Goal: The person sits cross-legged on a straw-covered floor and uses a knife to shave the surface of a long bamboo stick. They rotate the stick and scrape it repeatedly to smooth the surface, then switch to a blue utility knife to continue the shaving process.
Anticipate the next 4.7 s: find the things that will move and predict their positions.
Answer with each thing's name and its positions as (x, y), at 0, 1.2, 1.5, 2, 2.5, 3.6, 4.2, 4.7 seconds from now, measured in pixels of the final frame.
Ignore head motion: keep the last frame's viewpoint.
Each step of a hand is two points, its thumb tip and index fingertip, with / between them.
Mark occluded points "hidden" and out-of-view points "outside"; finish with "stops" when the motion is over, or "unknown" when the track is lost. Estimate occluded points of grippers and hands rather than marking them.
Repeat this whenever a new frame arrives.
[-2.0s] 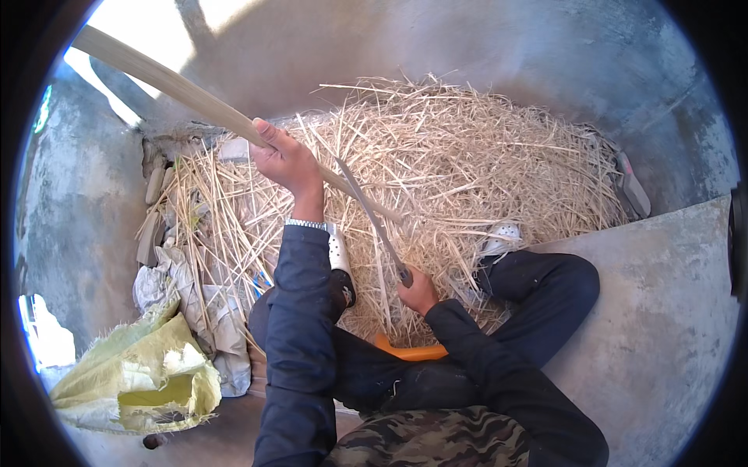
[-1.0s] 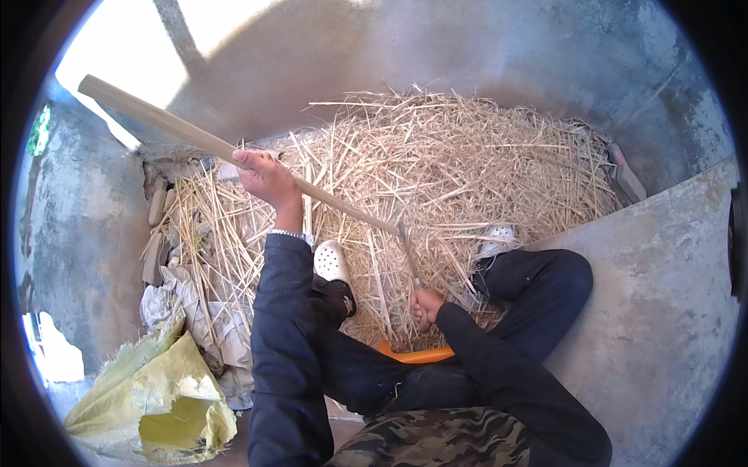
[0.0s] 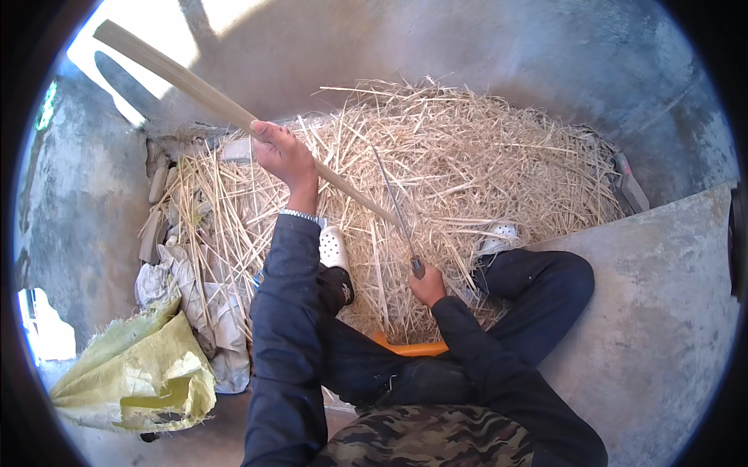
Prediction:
long knife with wooden handle: (403, 226) (403, 233) (396, 249) (395, 246) (387, 247) (412, 250) (381, 237) (388, 216)
right hand: (414, 275)/(418, 274) (409, 283)/(413, 286) (401, 292)/(404, 296) (397, 288)/(398, 291) (390, 287)/(392, 290) (407, 286)/(408, 289) (400, 283)/(404, 284) (400, 269)/(404, 269)

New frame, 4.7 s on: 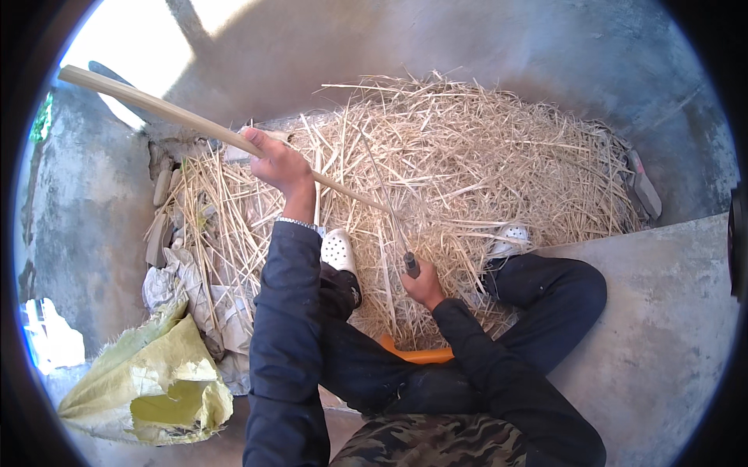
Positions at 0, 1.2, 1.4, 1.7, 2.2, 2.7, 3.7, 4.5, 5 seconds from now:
long bamboo stick: (278, 160) (300, 152) (290, 160) (287, 159) (277, 153) (280, 154) (305, 140) (299, 145) (307, 141)
long knife with wooden handle: (395, 219) (421, 257) (410, 242) (423, 266) (413, 258) (415, 259) (405, 249) (370, 221) (393, 238)
left hand: (247, 129)/(276, 145) (273, 112)/(301, 136) (263, 118)/(292, 141) (259, 121)/(291, 143) (249, 124)/(270, 143) (250, 125)/(272, 144) (269, 126)/(303, 130) (249, 142)/(312, 143) (262, 133)/(307, 133)
right hand: (407, 274)/(412, 273) (423, 294)/(425, 295) (419, 288)/(421, 292) (428, 297)/(429, 302) (418, 294)/(421, 299) (419, 292)/(423, 297) (400, 285)/(401, 286) (373, 278)/(380, 281) (390, 281)/(394, 284)

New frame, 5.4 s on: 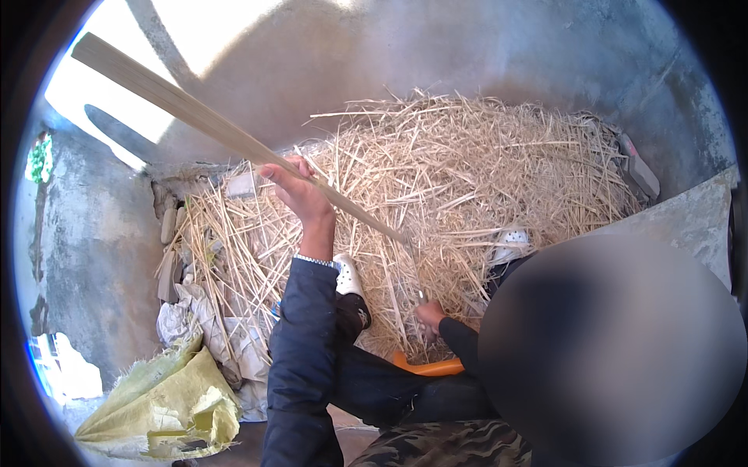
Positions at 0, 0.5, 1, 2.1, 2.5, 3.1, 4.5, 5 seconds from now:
long bamboo stick: (294, 174) (280, 181) (179, 97) (332, 281) (195, 293) (331, 270) (340, 211) (337, 203)
long knife with wooden handle: (416, 273) (421, 278) (431, 227) (431, 228) (421, 307) (494, 297) (401, 282) (408, 263)
left hand: (259, 174)/(300, 168) (238, 183)/(281, 173) (100, 39)/(200, 38) (193, 381)/(205, 345) unknown
right hand: (414, 307)/(416, 310) (421, 311)/(421, 313) (419, 292)/(423, 291) (387, 233)/(396, 259) (420, 345)/(426, 350) (476, 345)/(478, 344) (400, 346)/(399, 334) (405, 330)/(414, 331)

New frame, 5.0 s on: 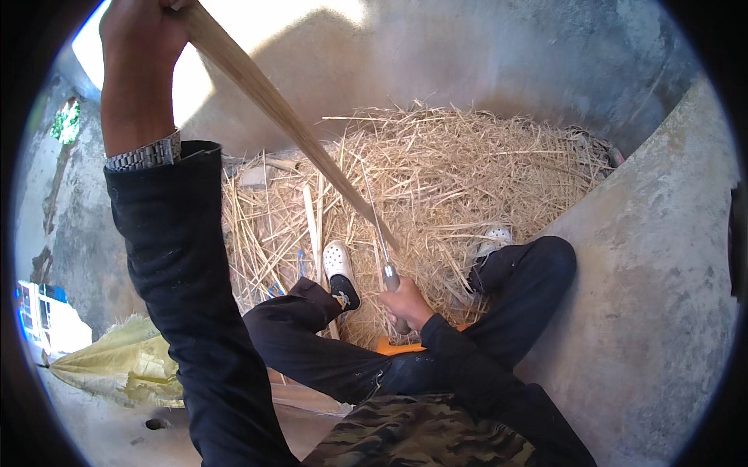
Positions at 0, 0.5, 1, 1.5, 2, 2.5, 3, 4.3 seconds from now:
long bamboo stick: (313, 149) (296, 157) (300, 154) (277, 154) (265, 156) (273, 164) (282, 170) (282, 162)
long knife with wooden handle: (380, 236) (396, 268) (405, 280) (400, 283) (260, 202) (279, 233) (280, 217) (350, 244)
left hand: outside outside outside (129, 6)/(149, 1) unknown
right hand: (376, 297)/(383, 298) (396, 298)/(399, 299) (405, 307)/(408, 308) (404, 307)/(405, 307) (280, 303)/(287, 293) (301, 320)/(298, 302) (309, 302)/(306, 285) (350, 293)/(355, 292)

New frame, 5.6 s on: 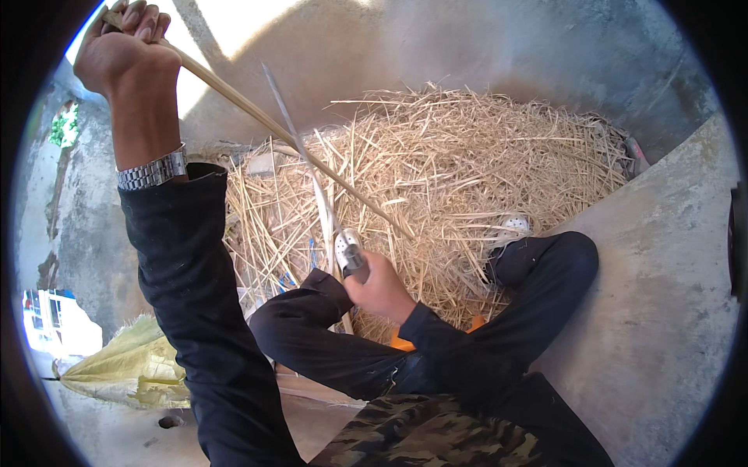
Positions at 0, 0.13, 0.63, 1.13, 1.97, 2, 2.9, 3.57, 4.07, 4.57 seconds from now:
long bamboo stick: (297, 145) (297, 145) (315, 142) (311, 148) (312, 163) (321, 160) (322, 147) (313, 147) (316, 153) (319, 160)
long knife with wooden handle: (326, 201) (399, 241) (350, 199) (377, 217) (332, 192) (359, 204) (341, 195) (338, 185) (310, 176) (319, 203)
left hand: (106, 23)/(126, 12) (121, 13)/outside (131, 1)/outside (126, 4)/(138, 1) (109, 21)/(121, 16) (112, 14)/(126, 10) outside unknown
right hand: (359, 276)/(360, 268) (409, 283)/(410, 281) (343, 269)/(345, 264) (369, 277)/(368, 271) (338, 264)/(339, 255) (349, 266)/(349, 256) (352, 268)/(352, 261) (339, 258)/(341, 255) (323, 264)/(330, 260) (330, 274)/(330, 268)

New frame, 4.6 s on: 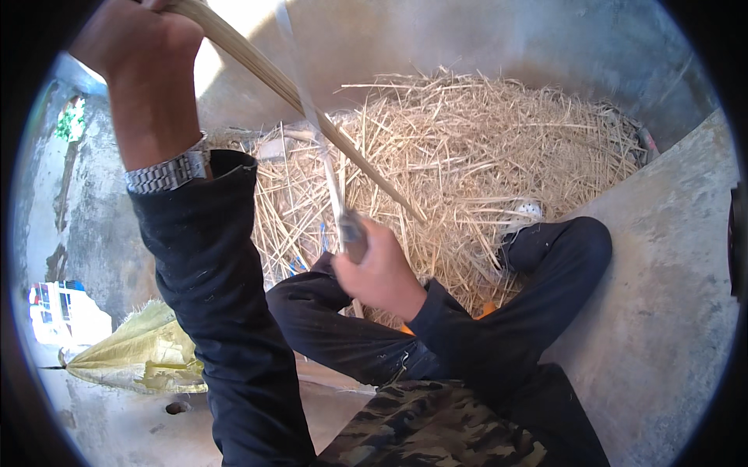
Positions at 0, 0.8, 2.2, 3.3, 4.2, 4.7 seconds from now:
long knife with wooden handle: (333, 181) (340, 189) (344, 197) (392, 209) (337, 186) (341, 187)
right hand: (343, 252)/(343, 246) (354, 272)/(361, 270) (358, 288)/(361, 279) (392, 273)/(392, 270) (355, 265)/(362, 266) (357, 259)/(356, 252)

